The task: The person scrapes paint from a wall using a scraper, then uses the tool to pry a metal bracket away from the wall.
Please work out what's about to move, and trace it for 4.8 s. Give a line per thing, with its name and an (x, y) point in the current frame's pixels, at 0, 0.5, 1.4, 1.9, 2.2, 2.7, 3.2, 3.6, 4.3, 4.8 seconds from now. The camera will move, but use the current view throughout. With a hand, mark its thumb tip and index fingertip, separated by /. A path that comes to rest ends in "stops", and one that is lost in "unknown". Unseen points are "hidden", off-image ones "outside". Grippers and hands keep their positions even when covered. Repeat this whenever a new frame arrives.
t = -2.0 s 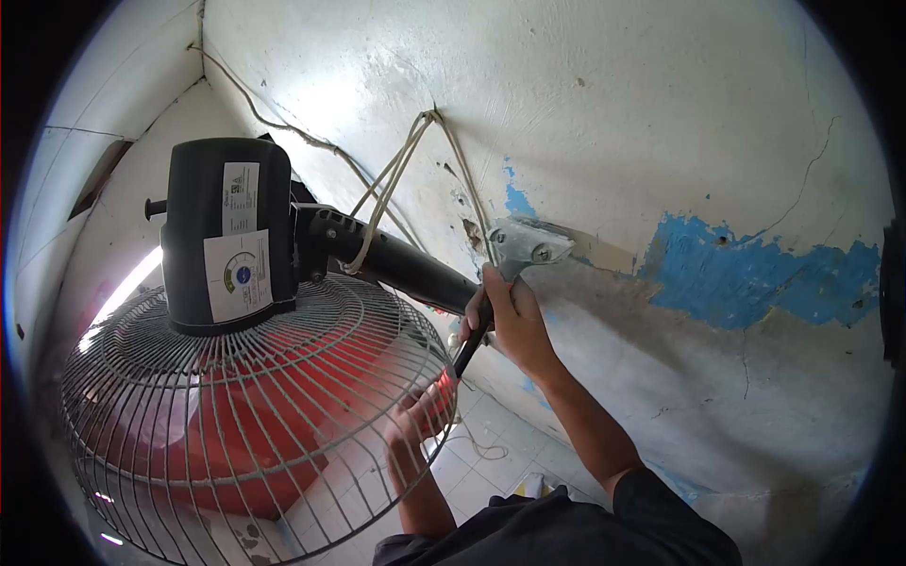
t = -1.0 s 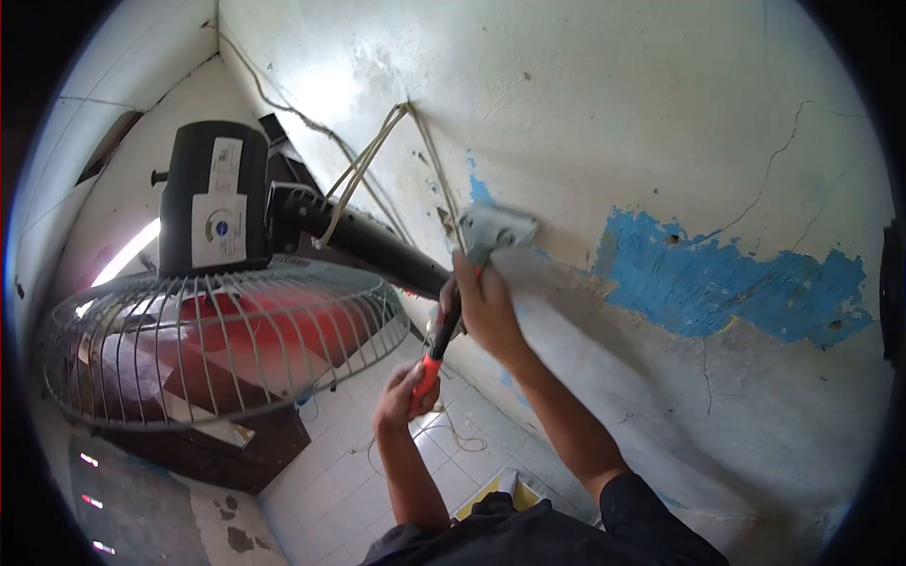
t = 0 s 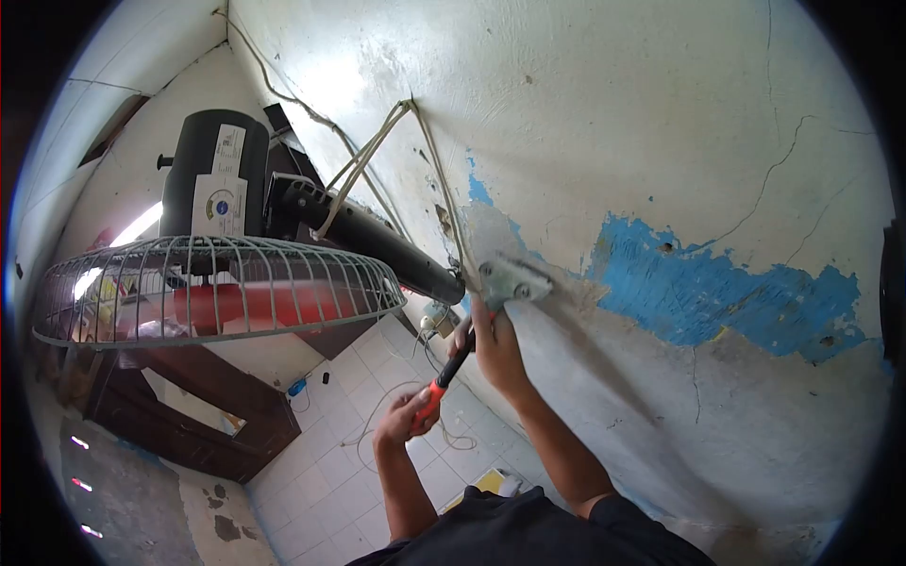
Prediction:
metal paint scraper with black and orange handle: (480, 321) (484, 306) (482, 322) (483, 298) (482, 305) (486, 304) (493, 334) (498, 324) stops
left hand: (424, 389)/(439, 400) (417, 379)/(440, 371) (422, 388)/(446, 380) (418, 374)/(439, 385) (424, 381)/(444, 391) (425, 381)/(444, 391) (436, 395)/(456, 390) (435, 393)/(458, 390) (439, 391)/(461, 384) (440, 390)/(456, 403)
right hand: (474, 304)/(467, 323) (483, 287)/(468, 322) (480, 295)/(465, 328) (480, 278)/(468, 308) (480, 285)/(468, 314) (483, 282)/(471, 316) (491, 309)/(479, 337) (495, 298)/(482, 328) (502, 292)/(484, 333) (497, 290)/(481, 327)

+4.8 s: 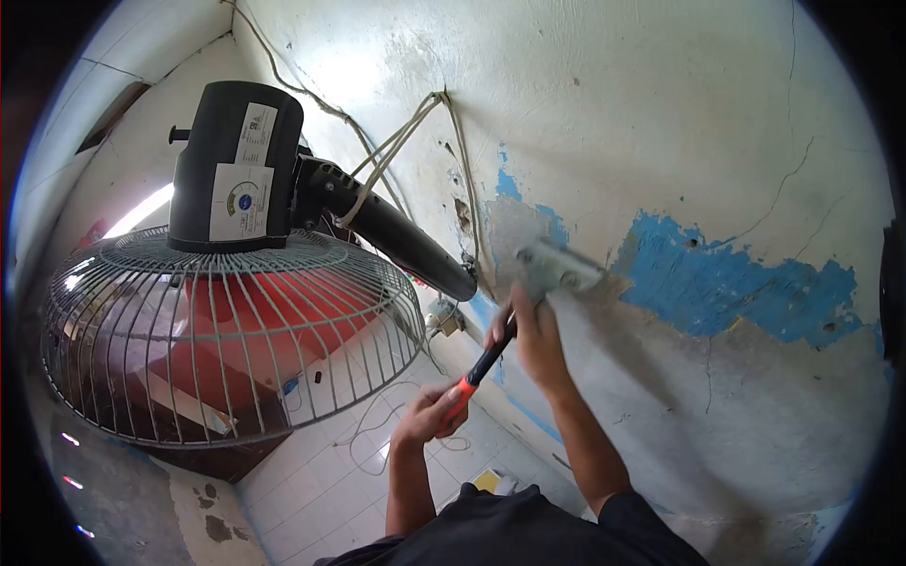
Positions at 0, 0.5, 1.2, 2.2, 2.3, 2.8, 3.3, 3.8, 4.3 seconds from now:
metal paint scraper with black and orange handle: (517, 316) (506, 329) (505, 316) (528, 315) (524, 334) (539, 337) (544, 329) (543, 344) (560, 323)
left hand: (456, 388)/(470, 401) (452, 391)/(464, 407) (447, 386)/(461, 400) (463, 390)/(483, 390) (464, 401)/(482, 399) (475, 404)/(490, 419) (477, 396)/(498, 413) (481, 412)/(504, 428) (494, 397)/(520, 409)
right hand: (522, 287)/(504, 324) (505, 300)/(493, 337) (502, 288)/(490, 323) (528, 289)/(513, 315) (523, 312)/(510, 332) (538, 336)/(513, 348) (545, 321)/(522, 340) (541, 334)/(522, 356) (562, 308)/(538, 332)

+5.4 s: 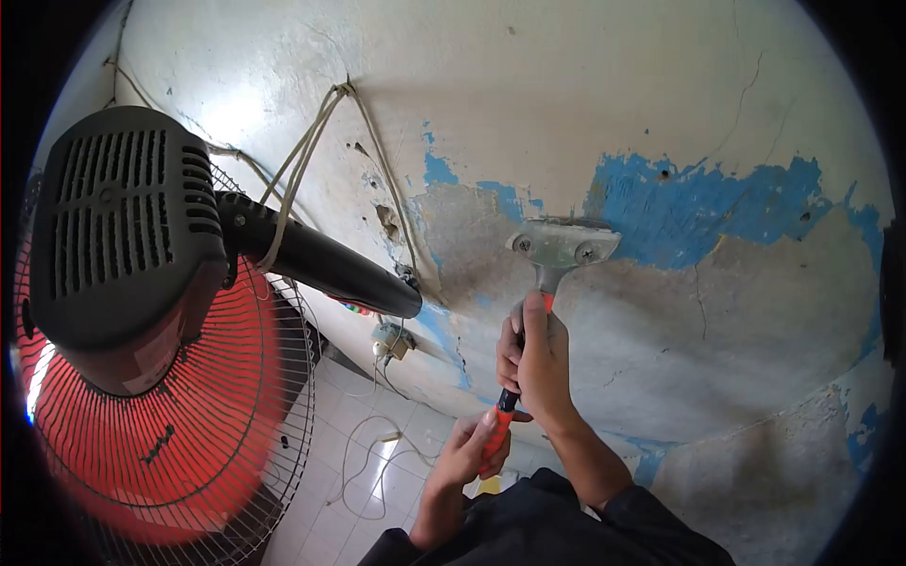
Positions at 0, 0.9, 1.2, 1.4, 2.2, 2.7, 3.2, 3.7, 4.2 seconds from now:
metal paint scraper with black and orange handle: (539, 307) (534, 307) (518, 332) (503, 308) (504, 274) (484, 327) (454, 305) (430, 248) (465, 244)
left hand: (490, 411)/(523, 418) (488, 410)/(523, 420) (480, 426)/(513, 434) (457, 408)/(487, 412) (463, 392)/(499, 400) (445, 408)/(477, 418) (425, 390)/(460, 397) (406, 358)/(444, 365) (421, 355)/(443, 394)
right hand: (538, 296)/(520, 332) (532, 300)/(515, 334) (516, 317)/(503, 350) (500, 293)/(486, 331) (499, 269)/(485, 309) (481, 309)/(471, 344) (445, 288)/(441, 325) (417, 236)/(418, 281) (458, 223)/(450, 269)

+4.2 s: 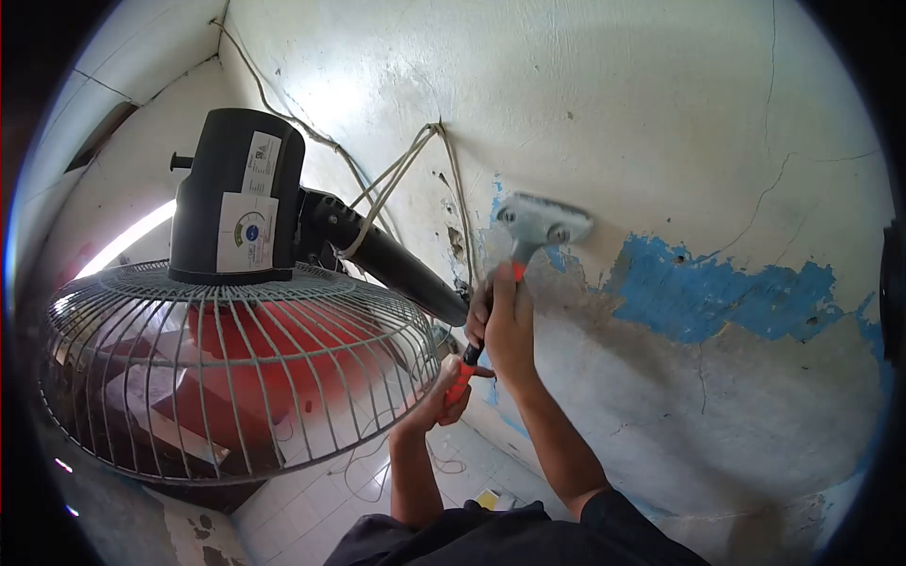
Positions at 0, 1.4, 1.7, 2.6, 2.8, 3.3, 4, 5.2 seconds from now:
metal paint scraper with black and orange handle: (510, 280) (525, 337) (527, 340) (529, 343) (526, 325) (525, 337) (520, 341) (506, 312)
left hand: (453, 359)/(462, 395) (459, 413)/(470, 438) (458, 418)/(477, 426) (465, 417)/(477, 439) (456, 406)/(470, 432) (461, 411)/(479, 428) (467, 415)/(478, 444) (453, 396)/(463, 427)
right hand: (504, 264)/(491, 298) (521, 321)/(509, 351) (521, 326)/(508, 354) (529, 325)/(514, 355) (529, 313)/(513, 345) (524, 318)/(510, 351) (514, 325)/(506, 359) (501, 297)/(492, 328)

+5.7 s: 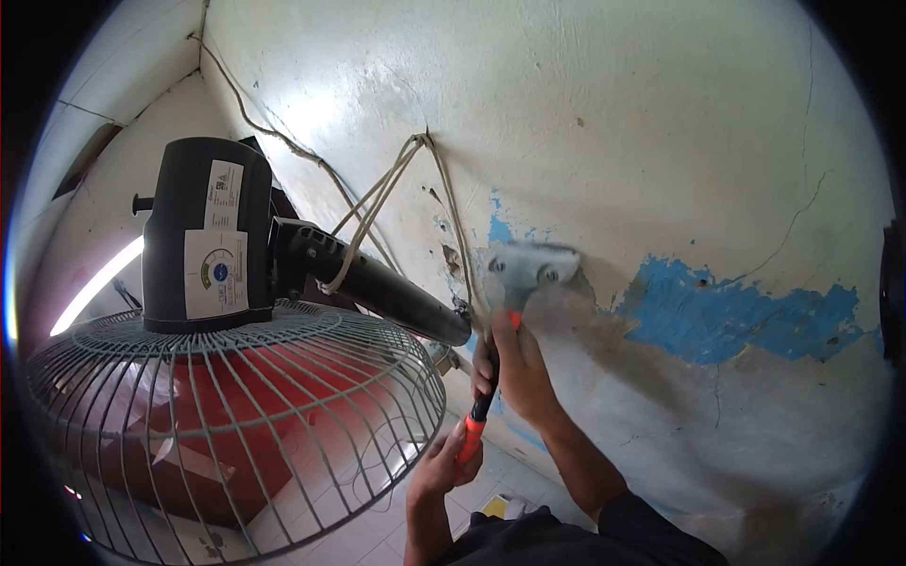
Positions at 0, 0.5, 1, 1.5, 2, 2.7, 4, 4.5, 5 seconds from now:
metal paint scraper with black and orange handle: (507, 327) (510, 347) (497, 305) (498, 343) (487, 302) (482, 297) (469, 314) (479, 341) (469, 319)
left hand: (456, 424)/(475, 445) (459, 430)/(474, 456) (448, 405)/(465, 431) (441, 429)/(459, 453) (435, 403)/(453, 424) (430, 400)/(449, 424) (434, 413)/(453, 430) (440, 424)/(455, 448) (431, 413)/(459, 415)
right hand: (501, 315)/(490, 344) (503, 327)/(492, 358) (488, 298)/(481, 332) (487, 322)/(475, 357) (475, 292)/(468, 334) (469, 288)/(461, 328) (457, 299)/(458, 335) (462, 318)/(463, 353) (454, 304)/(454, 340)

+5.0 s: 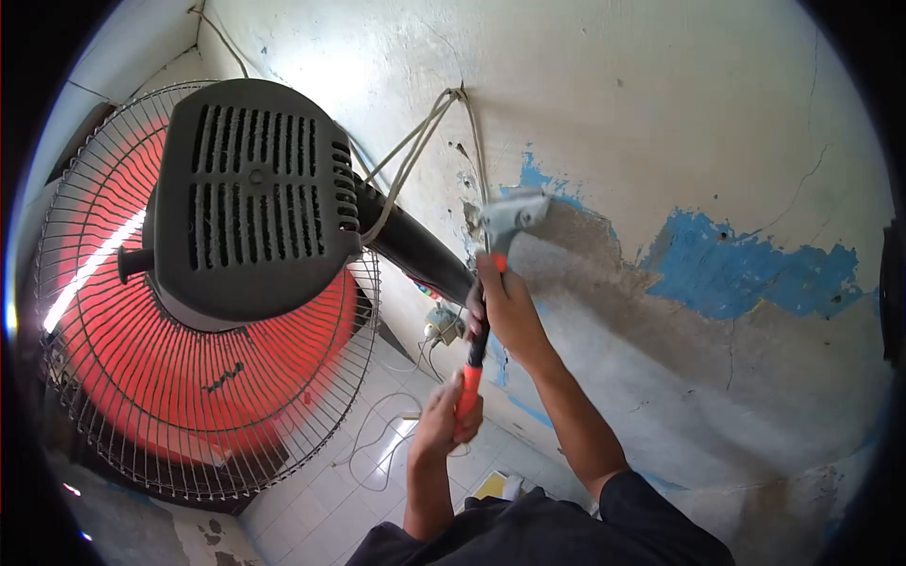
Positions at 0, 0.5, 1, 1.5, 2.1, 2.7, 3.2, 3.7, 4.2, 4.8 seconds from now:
metal paint scraper with black and orange handle: (494, 275) (520, 312) (528, 268) (520, 298) (530, 287) (515, 277) (507, 284) (524, 284) (535, 279) (592, 358)
left hand: (452, 374)/(479, 377) (472, 396)/(485, 419) (457, 364)/(477, 381) (457, 381)/(474, 400) (461, 374)/(476, 397) (444, 360)/(460, 385) (437, 354)/(446, 383) (447, 363)/(455, 400) (458, 361)/(468, 389) (536, 425)/(545, 435)
right hand: (483, 256)/(481, 294) (515, 296)/(507, 324) (530, 245)/(509, 281) (519, 274)/(504, 306) (535, 270)/(516, 301) (517, 256)/(500, 290) (512, 263)/(493, 304) (524, 265)/(503, 300) (538, 257)/(518, 289) (606, 346)/(582, 362)

